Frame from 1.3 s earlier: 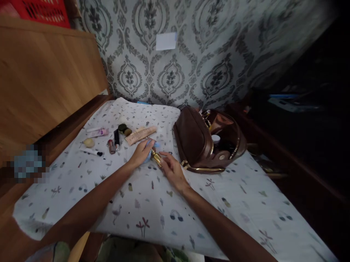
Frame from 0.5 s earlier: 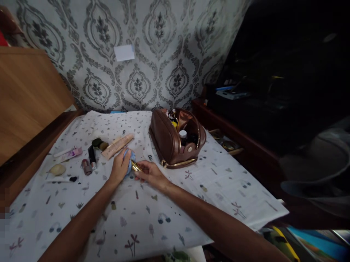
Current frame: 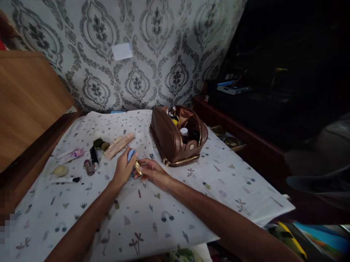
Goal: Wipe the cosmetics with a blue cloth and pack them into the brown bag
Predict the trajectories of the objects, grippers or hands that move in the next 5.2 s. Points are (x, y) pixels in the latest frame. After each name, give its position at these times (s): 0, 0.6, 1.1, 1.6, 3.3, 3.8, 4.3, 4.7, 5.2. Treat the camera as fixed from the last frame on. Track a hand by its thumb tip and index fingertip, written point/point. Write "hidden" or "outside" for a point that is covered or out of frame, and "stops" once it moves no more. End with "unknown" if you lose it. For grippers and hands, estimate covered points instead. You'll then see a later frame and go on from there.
blue cloth: (131, 157) (135, 158) (139, 158) (129, 163) (178, 145) (177, 145) (176, 146) (175, 147) (174, 148)
gold cosmetic tube: (138, 168) (140, 161) (148, 154) (139, 157) hidden (196, 128) (179, 134) (181, 132) (183, 130)
left hand: (137, 153)/(135, 156) (138, 153)/(139, 159) (145, 159)/(144, 159) (128, 147)/(134, 156) (177, 147)/(184, 136) (172, 150)/(182, 135) (169, 148)/(181, 134) (168, 148)/(178, 139) (171, 150)/(178, 140)
right hand: (138, 167)/(136, 165) (136, 170)/(138, 165) (147, 153)/(147, 155) (145, 157)/(144, 154) unknown

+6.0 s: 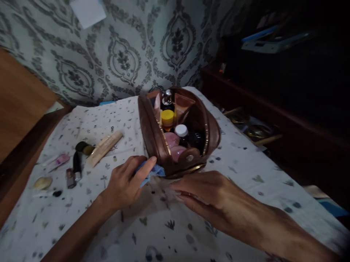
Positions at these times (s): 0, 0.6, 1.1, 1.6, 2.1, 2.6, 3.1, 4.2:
blue cloth: (151, 171) (80, 154) (74, 157) (69, 168) (77, 170) (84, 197) (94, 198) (97, 190)
pink lip gloss: (71, 178) (71, 178) (71, 178) (71, 178) (84, 190) (84, 221) (107, 213) (108, 202)
left hand: (145, 175)/(155, 156) (78, 157)/(82, 152) (72, 159)/(76, 156) (76, 167)/(72, 170) (81, 171)/(75, 170) (89, 218)/(87, 201) (101, 209)/(99, 198) (96, 184)/(100, 182)
right hand: (177, 193)/(170, 198) (141, 210)/(141, 216) (108, 215)/(107, 224) (106, 213)/(102, 219) (105, 215)/(103, 216) (103, 217)/(103, 207) (104, 220)/(104, 208) (97, 212)/(108, 203)

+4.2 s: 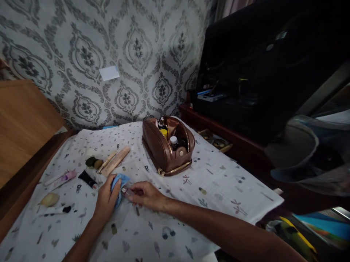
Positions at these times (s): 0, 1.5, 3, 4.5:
blue cloth: (119, 186) (114, 194) (116, 191) (128, 189)
pink lip gloss: (131, 192) (124, 189) (127, 192) (136, 180)
left hand: (120, 180)/(120, 182) (115, 176)/(118, 183) (123, 182)/(120, 187) (140, 194)/(138, 178)
right hand: (124, 199)/(128, 198) (127, 200)/(126, 191) (128, 203)/(124, 192) (130, 188)/(132, 182)

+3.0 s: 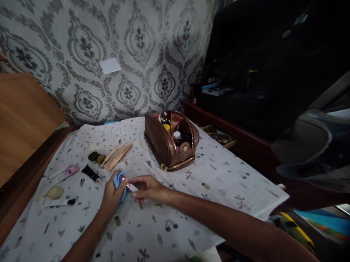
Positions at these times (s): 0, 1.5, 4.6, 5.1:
blue cloth: (120, 185) (131, 184) hidden (165, 151)
pink lip gloss: (130, 186) (139, 175) (170, 126) hidden
left hand: (126, 177)/(124, 181) (144, 189)/(141, 173) unknown
right hand: (131, 197)/(128, 186) (133, 182)/(135, 177) (170, 129)/(166, 122) (167, 136)/(163, 137)

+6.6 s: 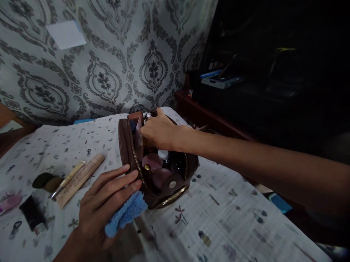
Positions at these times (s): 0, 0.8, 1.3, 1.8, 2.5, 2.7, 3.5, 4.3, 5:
blue cloth: (127, 213) (127, 211) (128, 211) (126, 212) (126, 213) (125, 212) (79, 225) (6, 224) (43, 240)
black tube with silver cap: (32, 215) (32, 215) (32, 215) (32, 215) (32, 215) (32, 215) (32, 215) (32, 215) (65, 228)
left hand: (129, 210)/(139, 184) (131, 208)/(140, 186) (129, 208)/(138, 186) (129, 212)/(139, 186) (129, 210)/(139, 186) (131, 207)/(140, 186) (78, 229)/(89, 205) (5, 229)/(9, 211) (49, 239)/(57, 227)
right hand: (148, 137)/(145, 135) (147, 145)/(143, 139) (153, 141)/(146, 141) (151, 140)/(148, 138) (148, 139)/(149, 135) (151, 126)/(155, 130) (121, 234)/(103, 233) outside outside/(73, 236)

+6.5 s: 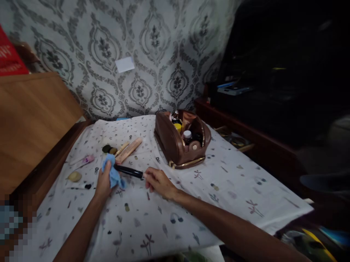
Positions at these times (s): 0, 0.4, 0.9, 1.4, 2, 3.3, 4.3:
blue cloth: hidden (116, 174) (127, 179) (135, 186) (137, 186) (137, 178) (177, 145)
black tube with silver cap: (130, 172) (133, 174) (130, 168) (131, 160) (130, 161) (138, 160) (210, 140)
right hand: (141, 174)/(145, 180) (140, 174)/(143, 185) (137, 180)/(141, 183) (137, 179)/(142, 183) (140, 179)/(141, 183) (153, 179)/(155, 179) (229, 153)/(224, 158)

